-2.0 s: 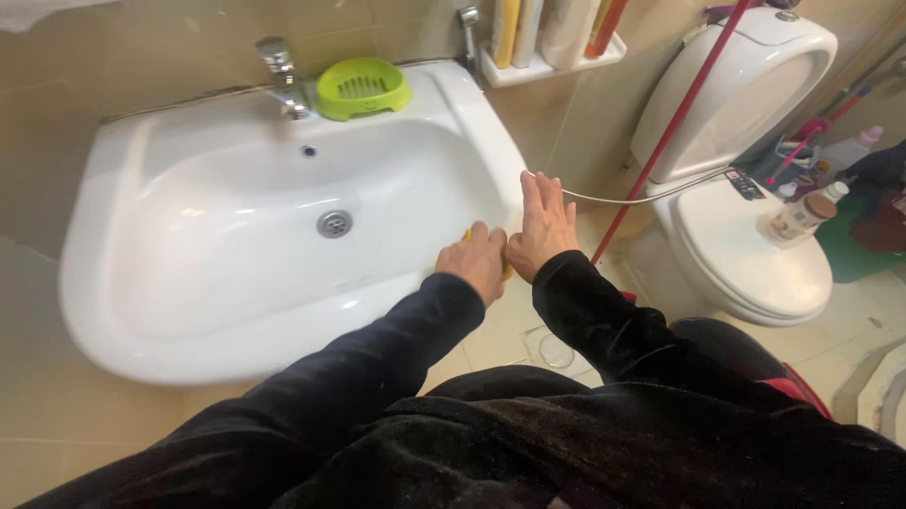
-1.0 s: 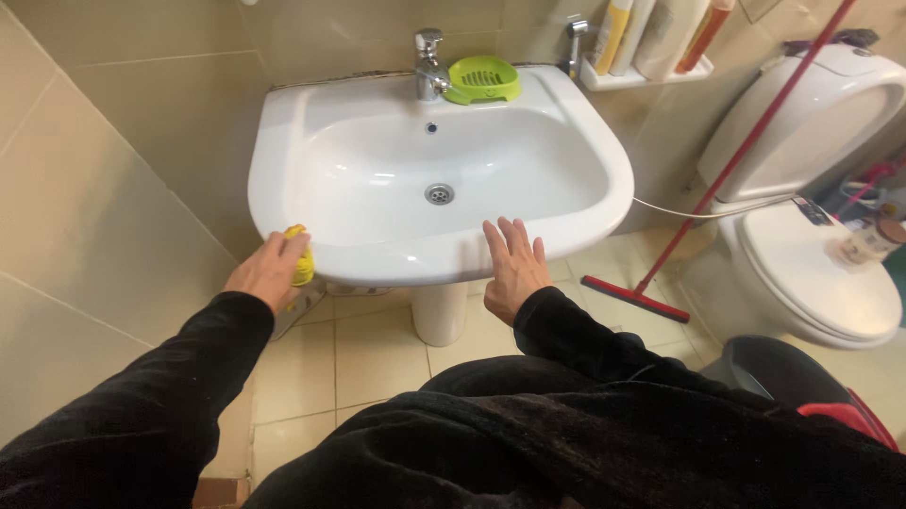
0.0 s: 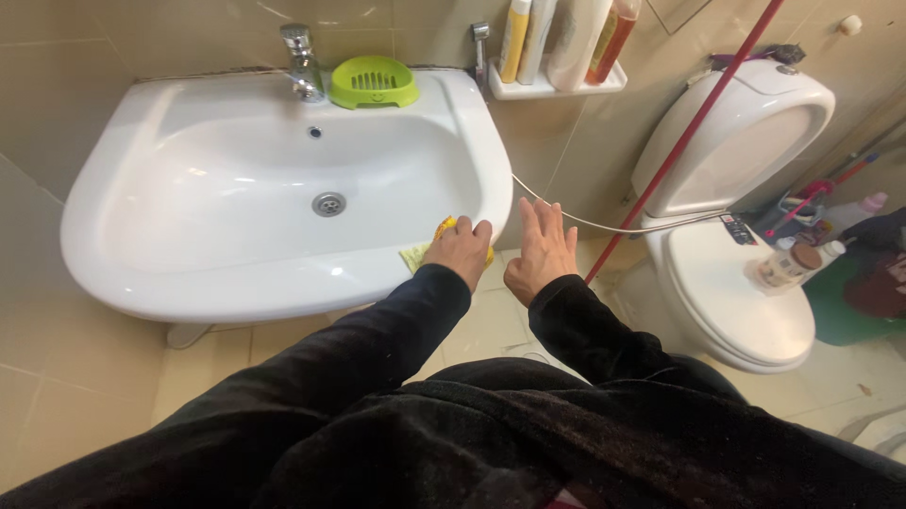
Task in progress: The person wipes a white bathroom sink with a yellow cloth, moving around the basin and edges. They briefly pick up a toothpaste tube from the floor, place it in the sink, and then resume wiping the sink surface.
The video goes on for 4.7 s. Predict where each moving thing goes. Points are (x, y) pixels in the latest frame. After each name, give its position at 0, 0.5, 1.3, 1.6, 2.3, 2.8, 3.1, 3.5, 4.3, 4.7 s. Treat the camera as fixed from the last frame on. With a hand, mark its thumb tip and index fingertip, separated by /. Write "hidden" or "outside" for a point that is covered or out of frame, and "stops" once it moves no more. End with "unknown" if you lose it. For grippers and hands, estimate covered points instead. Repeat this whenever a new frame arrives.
yellow cloth: (442, 240) (424, 263) (161, 299) (150, 261) (201, 248) (431, 225) (481, 215) (421, 242) (133, 262) (217, 274)
left hand: (470, 254)/(474, 239) (438, 275)/(440, 263) (148, 304)/(156, 286) (157, 274)/(143, 222) (223, 262)/(221, 238) (442, 239)/(441, 211) (495, 232)/(494, 206) (416, 271)/(433, 234) (145, 269)/(112, 231) (232, 275)/(200, 244)
right hand: (524, 265)/(527, 201) (504, 272)/(498, 211) (367, 317)/(360, 255) (364, 317)/(357, 254) (401, 271)/(413, 212) (502, 251)/(518, 202) (511, 244)/(532, 198) (457, 244)/(483, 197) (347, 282)/(373, 231) (371, 285)/(404, 229)

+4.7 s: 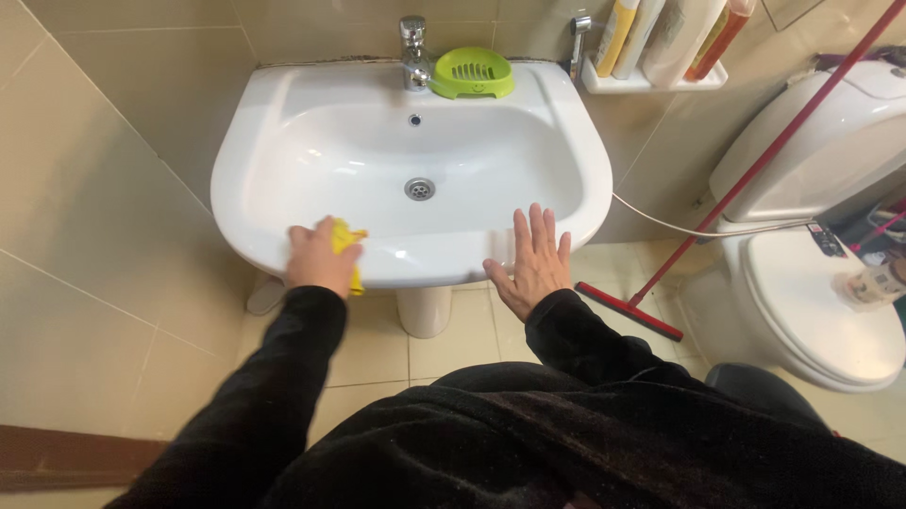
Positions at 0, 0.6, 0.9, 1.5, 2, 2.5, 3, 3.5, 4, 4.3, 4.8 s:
yellow cloth: (345, 246) (588, 209) (592, 186) (388, 253) (240, 223) (312, 246) (459, 229) (605, 221) (485, 341) (330, 289) (406, 291)
left hand: (359, 248)/(332, 218) (594, 225)/(576, 199) (598, 209)/(596, 185) (388, 242)/(388, 221) (242, 216)/(243, 189) (309, 232)/(315, 213) (475, 252)/(477, 226) (627, 248)/(624, 222) (481, 324)/(475, 314) (322, 302)/(326, 295) (396, 289)/(406, 283)
right hand: (491, 264)/(524, 213) (621, 230)/(649, 188) (635, 229)/(660, 188) (493, 228)/(513, 184) (406, 243)/(424, 197) (396, 245)/(413, 200) (496, 236)/(513, 189) (645, 242)/(668, 201) (616, 243)/(636, 198) (525, 228)/(538, 180) (509, 226)/(523, 183)

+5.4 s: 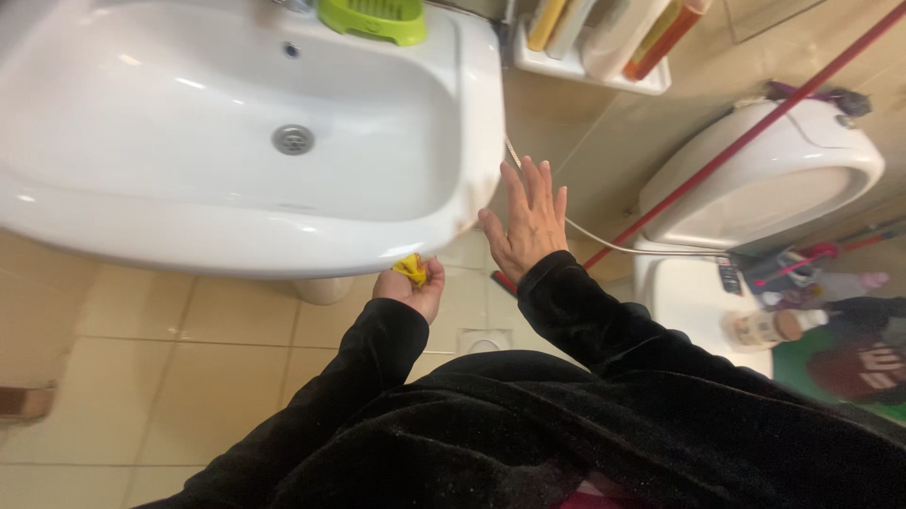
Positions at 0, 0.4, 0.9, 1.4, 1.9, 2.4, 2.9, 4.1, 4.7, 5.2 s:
yellow cloth: (411, 267) (476, 228) (529, 250) (359, 236) (100, 214) (65, 194) (395, 230) outside outside outside
left hand: (402, 257)/(413, 247) (467, 214)/(476, 206) (522, 237)/(531, 228) (397, 251)/(410, 239) (75, 251)/(101, 212) (59, 231)/(80, 196) (409, 267)/(413, 236) outside outside outside
right hand: (484, 215)/(508, 166) (568, 234)/(592, 187) (556, 215)/(585, 159) (423, 223)/(451, 164) (279, 235)/(312, 171) (270, 275)/(315, 192) (442, 287)/(496, 228) (84, 159)/(135, 90) (57, 161)/(112, 103) (124, 201)/(173, 138)

